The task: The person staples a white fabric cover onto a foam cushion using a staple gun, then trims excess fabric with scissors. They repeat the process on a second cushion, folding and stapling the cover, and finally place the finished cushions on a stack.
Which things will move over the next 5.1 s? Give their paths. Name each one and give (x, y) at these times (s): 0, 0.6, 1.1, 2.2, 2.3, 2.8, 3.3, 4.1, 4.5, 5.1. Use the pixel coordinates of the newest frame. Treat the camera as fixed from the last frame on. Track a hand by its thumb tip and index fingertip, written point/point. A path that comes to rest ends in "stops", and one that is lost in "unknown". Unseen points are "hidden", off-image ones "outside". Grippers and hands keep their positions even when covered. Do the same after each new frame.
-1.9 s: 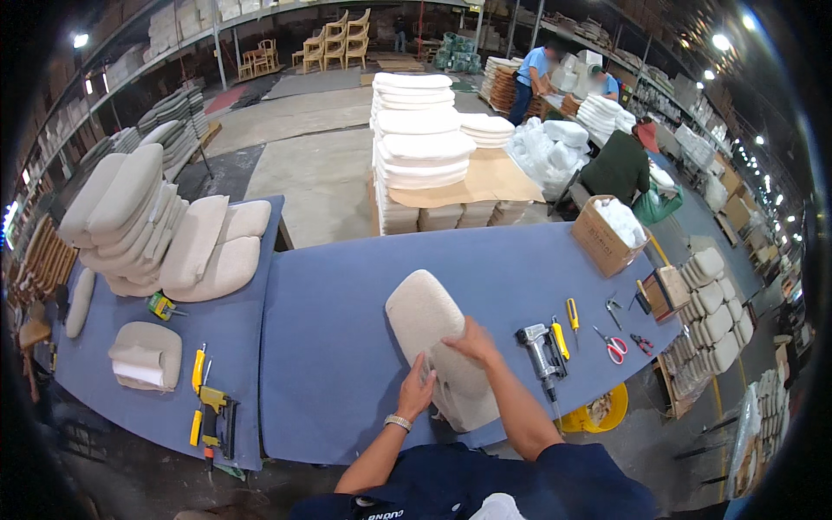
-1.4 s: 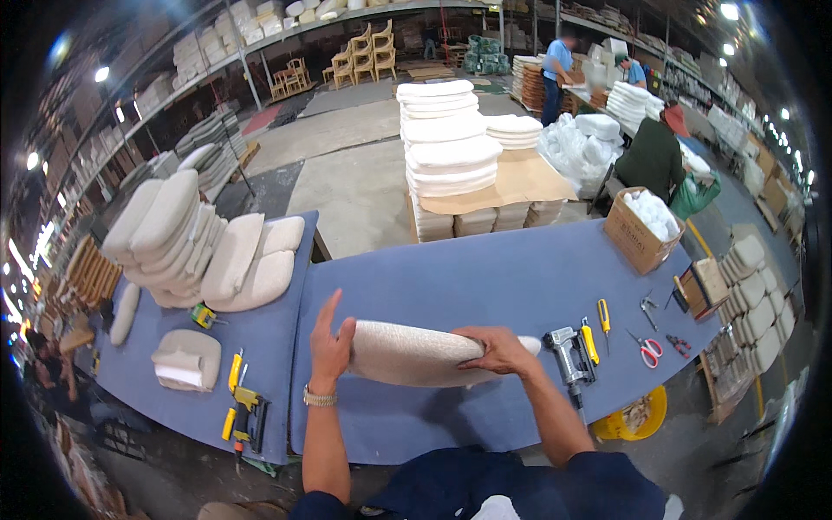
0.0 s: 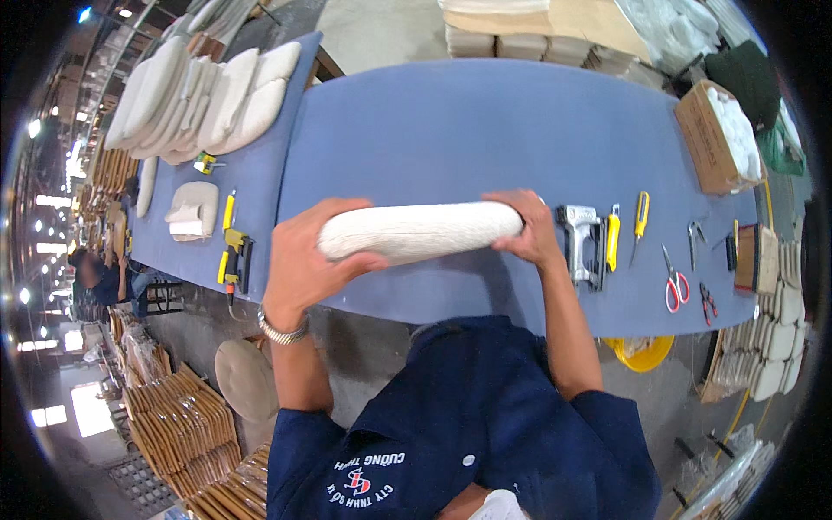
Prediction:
cream fabric-covered cushion: (420, 230) (436, 251) (450, 244) (446, 248) (445, 247) (437, 255) (432, 253) (420, 263) stops
left hand: (387, 255)/(363, 211) (379, 315)/(351, 284) (488, 251)/(461, 223) (402, 311)/(381, 285) (400, 312)/(378, 289) (424, 294)/(410, 257) (451, 266)/(436, 228) unknown
right hand: (483, 244)/(488, 199) (535, 138)/(517, 160) (530, 157)/(518, 167) (522, 159)/(512, 169) (520, 159)/(510, 169) (487, 181)/(486, 187) (490, 174)/(485, 184) (498, 178)/(490, 188) stops

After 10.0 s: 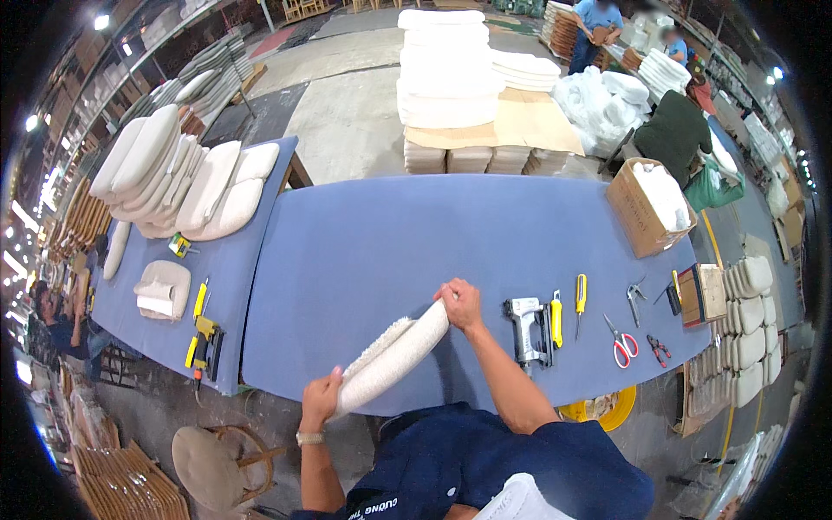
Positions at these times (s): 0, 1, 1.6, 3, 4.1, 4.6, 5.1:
cream fabric-covered cushion: (393, 359) (380, 355) (384, 360) (438, 409) outside outside outside
left hand: (337, 371)/(336, 372) (304, 400)/(295, 385) (303, 396)/(298, 383) (359, 320)/(381, 325) (611, 466)/(608, 459) (598, 449)/(591, 444) (586, 475)/(580, 471)
right hand: (443, 286)/(439, 295) (495, 316)/(489, 306) (469, 306)/(458, 307) (521, 467)/(507, 457) outside outside outside

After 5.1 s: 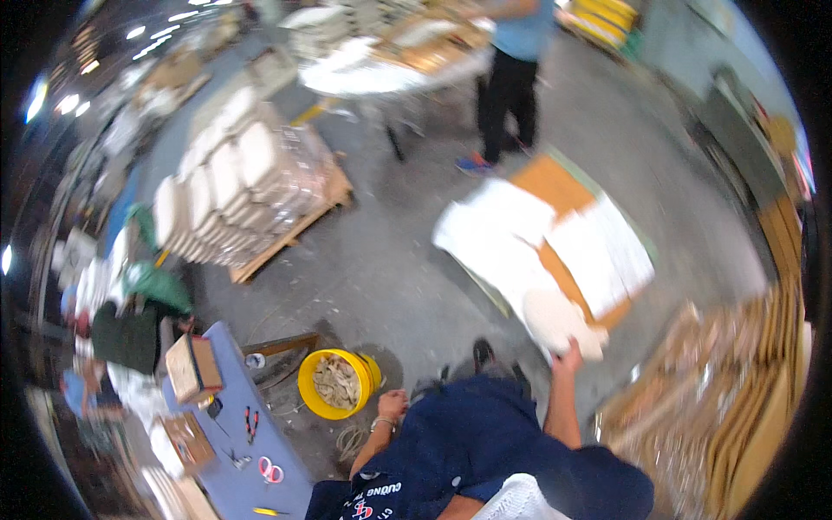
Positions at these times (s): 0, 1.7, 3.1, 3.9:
left hand: (403, 392)/(403, 395) (498, 517)/(501, 513) outside unknown
right hand: (570, 335)/(569, 330) (415, 454)/(417, 451) outside outside

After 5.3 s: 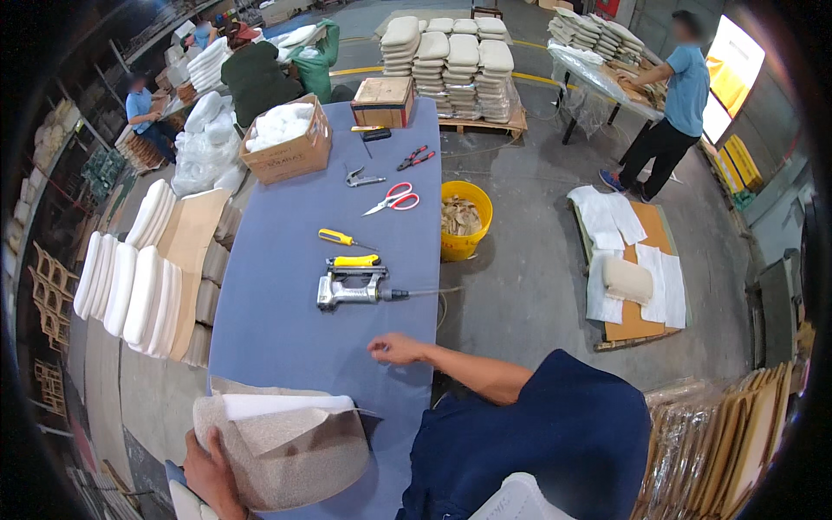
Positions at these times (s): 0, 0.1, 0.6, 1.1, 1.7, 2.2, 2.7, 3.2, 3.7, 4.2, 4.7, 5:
cream cushion with loose fabric cover: (283, 445) (288, 425) (297, 395) (251, 370) (286, 382) (287, 492) outside (354, 512) (382, 499) (332, 465) (273, 465) (274, 475)
left hand: (217, 429)/(196, 431) (221, 405)/(200, 402) (235, 351)/(217, 343) (307, 378)/(269, 390) (368, 411)/(328, 429) (238, 505)/(252, 503) outside outside outside (428, 493)/(421, 490) (291, 449)/(235, 447) (279, 450)/(243, 457)
right hand: (371, 356)/(367, 351) (359, 330)/(355, 324) (216, 342)/(226, 346) (223, 289)/(231, 306) (227, 277)/(234, 294) (264, 451)/(269, 464) (321, 500)/(310, 492) (308, 414)/(313, 414) (338, 420)/(354, 435) (282, 419)/(298, 425) (260, 415)/(269, 414) (267, 434)/(258, 428)

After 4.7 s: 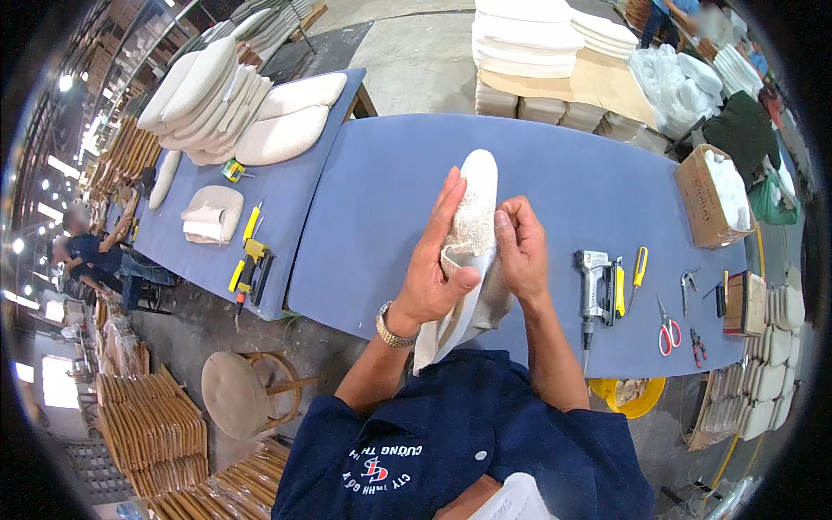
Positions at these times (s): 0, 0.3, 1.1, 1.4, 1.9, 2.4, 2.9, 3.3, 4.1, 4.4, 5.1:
cream cushion with loose fabric cover: (464, 257) (456, 254) (424, 280) (397, 282) (406, 273) (391, 259) (470, 249) (484, 259) (479, 284) (486, 282) (496, 256)
left hand: (477, 270)/(455, 183) (463, 245)/(441, 192) (384, 288)/(391, 236) (391, 256)/(376, 227) (387, 251)/(372, 215) (361, 255)/(350, 232) (474, 257)/(430, 195) (451, 264)/(454, 233) (540, 292)/(548, 249) (542, 307)/(543, 255) (483, 306)/(470, 255)
right hand: (496, 214)/(495, 222) (481, 228)/(487, 217) (451, 197)/(444, 197) (403, 205)/(407, 194) (388, 167)/(413, 191) (385, 205)/(405, 181) (492, 141)/(466, 155) (526, 140)/(491, 153) (576, 166)/(531, 171) (582, 172)/(538, 176) (547, 198)/(546, 167)

